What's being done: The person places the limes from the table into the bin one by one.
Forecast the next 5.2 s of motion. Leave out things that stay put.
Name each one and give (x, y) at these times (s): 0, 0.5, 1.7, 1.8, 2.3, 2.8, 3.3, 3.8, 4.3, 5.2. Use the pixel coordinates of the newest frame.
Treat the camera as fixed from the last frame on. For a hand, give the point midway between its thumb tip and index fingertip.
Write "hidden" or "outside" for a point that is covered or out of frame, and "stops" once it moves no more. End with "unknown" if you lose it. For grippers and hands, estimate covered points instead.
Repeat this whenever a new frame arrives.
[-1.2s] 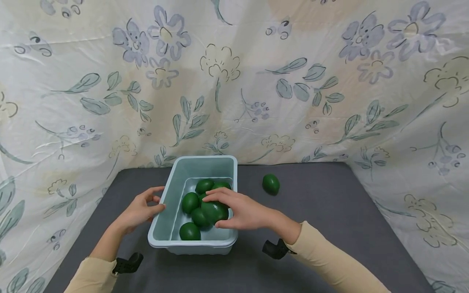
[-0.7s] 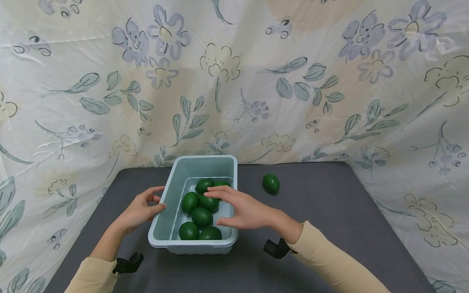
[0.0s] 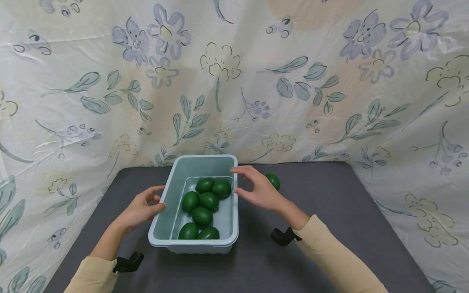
green lime: (273, 181) (273, 181) (273, 181) (273, 181) (271, 182) (271, 182) (272, 182) (270, 178) (267, 174) (258, 172)
right hand: (235, 182) (250, 171) (269, 173) (270, 174) (272, 177) (272, 178) (272, 179) (270, 175) (268, 171) (258, 171)

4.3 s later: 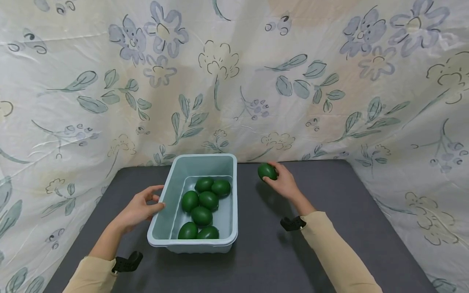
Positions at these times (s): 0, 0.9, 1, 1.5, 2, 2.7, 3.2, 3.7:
green lime: (267, 173) (258, 171) (257, 172) (247, 177) (237, 181) (225, 191) (221, 197) (218, 217)
right hand: (267, 170) (258, 170) (256, 171) (246, 177) (236, 181) (223, 191) (219, 197) (222, 194)

